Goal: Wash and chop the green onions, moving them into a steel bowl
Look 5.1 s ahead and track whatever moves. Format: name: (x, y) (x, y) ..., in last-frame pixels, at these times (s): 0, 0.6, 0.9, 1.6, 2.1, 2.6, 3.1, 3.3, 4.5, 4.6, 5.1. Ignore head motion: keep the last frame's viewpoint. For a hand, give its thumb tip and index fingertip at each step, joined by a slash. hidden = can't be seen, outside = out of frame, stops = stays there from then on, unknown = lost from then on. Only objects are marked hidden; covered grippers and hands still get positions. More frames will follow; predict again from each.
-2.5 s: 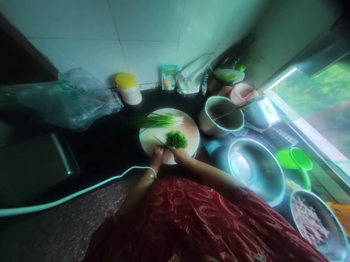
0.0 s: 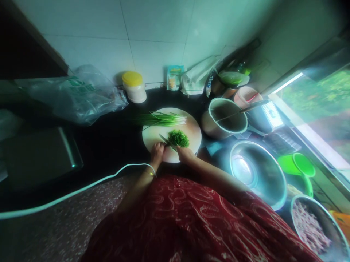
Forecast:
right hand: (181, 153)/(176, 149) (177, 156)/(174, 153) (175, 159)/(173, 155) (184, 155)/(182, 154) (180, 155)/(177, 151) (178, 155)/(175, 151) (178, 156)/(175, 153) (178, 155)/(174, 151) (175, 156)/(172, 152) stops

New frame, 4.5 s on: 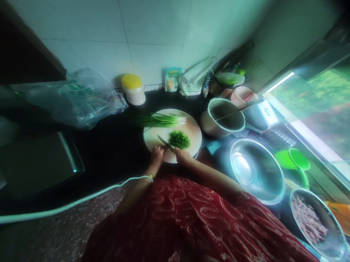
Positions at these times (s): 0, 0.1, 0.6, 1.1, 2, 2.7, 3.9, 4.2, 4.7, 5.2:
steel kitchen cleaver: (166, 143) (166, 144) (165, 146) (163, 146) hidden (176, 144) (181, 143) (193, 131) (197, 144) (191, 140)
left hand: (165, 149)/(166, 149) (164, 149)/(166, 150) (164, 149)/(165, 150) (163, 149)/(164, 151) (158, 148)/(160, 149) (162, 140)/(163, 134) (169, 128)/(168, 122) (191, 152)/(190, 141) (180, 138)/(178, 131) (183, 136)/(179, 130)

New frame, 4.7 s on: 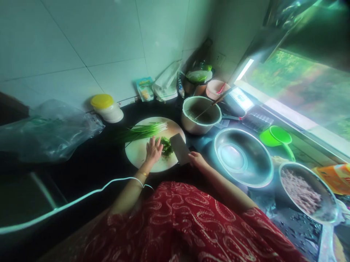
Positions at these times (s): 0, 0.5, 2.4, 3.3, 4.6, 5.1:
steel kitchen cleaver: (179, 148) (174, 145) hidden (280, 170) (272, 164) (261, 171)
chopped green onions: (166, 147) (167, 146) (272, 162) stops
left hand: (162, 145)/(160, 139) (165, 143)/(161, 138) (261, 156)/(260, 154) (246, 144)/(244, 144) (251, 144)/(249, 141) (278, 146)/(273, 151)
right hand: (186, 153)/(188, 156) (178, 152)/(178, 154) unknown

